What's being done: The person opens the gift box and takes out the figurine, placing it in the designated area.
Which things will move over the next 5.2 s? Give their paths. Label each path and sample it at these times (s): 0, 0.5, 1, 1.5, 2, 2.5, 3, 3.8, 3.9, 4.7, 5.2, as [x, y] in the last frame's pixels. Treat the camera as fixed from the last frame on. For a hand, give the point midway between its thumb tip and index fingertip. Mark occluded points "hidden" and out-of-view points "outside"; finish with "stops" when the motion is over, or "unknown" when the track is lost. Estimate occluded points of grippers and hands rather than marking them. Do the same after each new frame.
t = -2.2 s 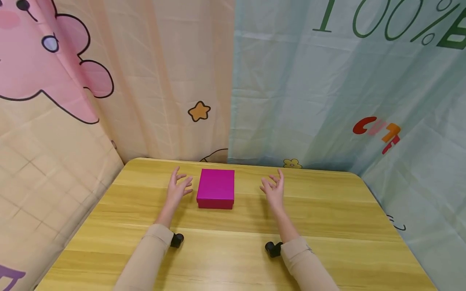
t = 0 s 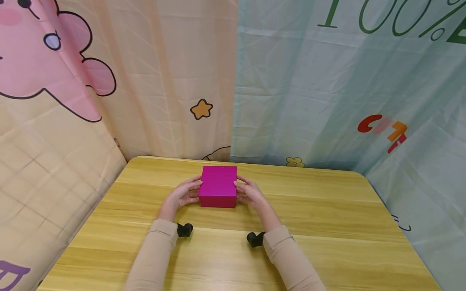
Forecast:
magenta box lid: [218, 182] [218, 177] [221, 173] [223, 171] [222, 175] [218, 176] [204, 181] [180, 183] [178, 184] [163, 195] [160, 204]
left hand: [198, 180] [198, 175] [200, 172] [197, 167] [202, 170] [197, 172] [183, 176] [160, 180] [157, 181] [142, 193] [138, 200]
right hand: [233, 179] [234, 175] [238, 170] [244, 165] [240, 170] [237, 173] [222, 176] [198, 179] [195, 180] [179, 192] [176, 201]

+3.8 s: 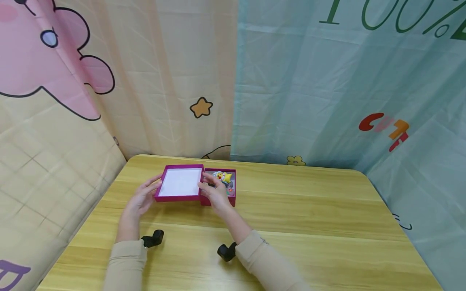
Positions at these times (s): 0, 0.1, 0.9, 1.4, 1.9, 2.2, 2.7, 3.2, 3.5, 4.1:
magenta box lid: [180, 183] [178, 183] [163, 194] [160, 203] [162, 206] stops
left hand: [159, 179] [156, 180] [141, 192] [138, 199] [144, 201] [144, 203] [143, 204] [144, 206] [143, 205] [144, 188]
right hand: [198, 178] [195, 179] [179, 191] [176, 200] [178, 204] [178, 205] [179, 206] [179, 207] [179, 207] [187, 201]

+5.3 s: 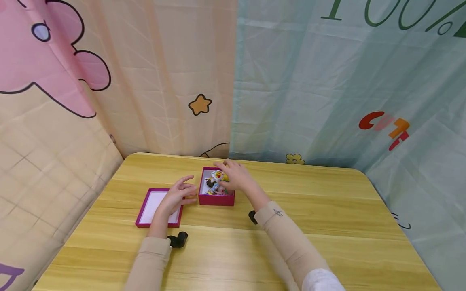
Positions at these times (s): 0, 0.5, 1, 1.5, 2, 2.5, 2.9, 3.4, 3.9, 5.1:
yellow duck figurine with white hood: [220, 175] [218, 175] [218, 176] [217, 176] [217, 176] [218, 176] [218, 176] [219, 173] [227, 170] [253, 177]
left hand: [192, 182] [197, 183] [198, 184] [198, 184] [199, 184] [199, 181] stops
right hand: [214, 174] [213, 177] [212, 179] [213, 178] [213, 179] [213, 179] [214, 179] [215, 176] [224, 170] [250, 179]

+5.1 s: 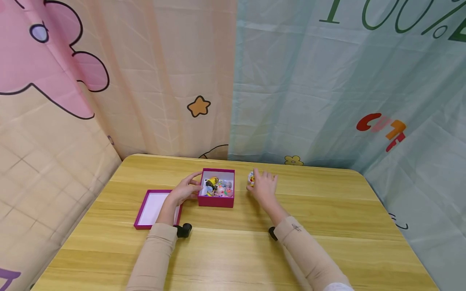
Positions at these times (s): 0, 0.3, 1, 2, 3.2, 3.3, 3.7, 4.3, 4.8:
yellow duck figurine with white hood: [252, 178] [253, 182] [254, 183] [258, 186] stops
right hand: [249, 180] [251, 183] [254, 184] [251, 174] [218, 183] stops

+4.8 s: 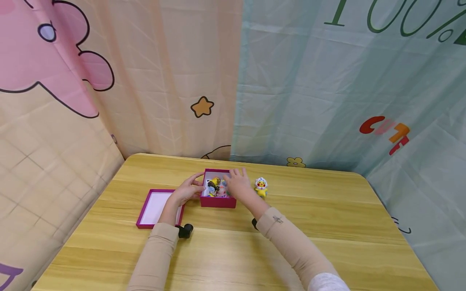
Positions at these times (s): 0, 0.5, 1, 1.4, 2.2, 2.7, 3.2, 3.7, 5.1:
small round pink toy: hidden [230, 182] [242, 179] [258, 180] [278, 189] stops
right hand: [222, 183] [227, 178] [242, 177] [258, 178] [279, 189] [277, 189] [276, 190] [276, 190] [228, 179]

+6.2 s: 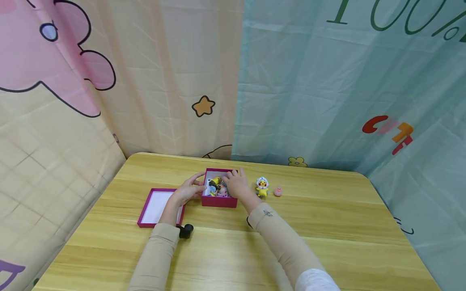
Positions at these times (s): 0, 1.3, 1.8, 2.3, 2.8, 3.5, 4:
blue-gray figurine: [225, 184] [223, 184] [223, 184] [225, 182] [231, 176] [248, 176] [269, 175]
right hand: [224, 182] [223, 181] [224, 181] [224, 175] [229, 173] [247, 173] [269, 173]

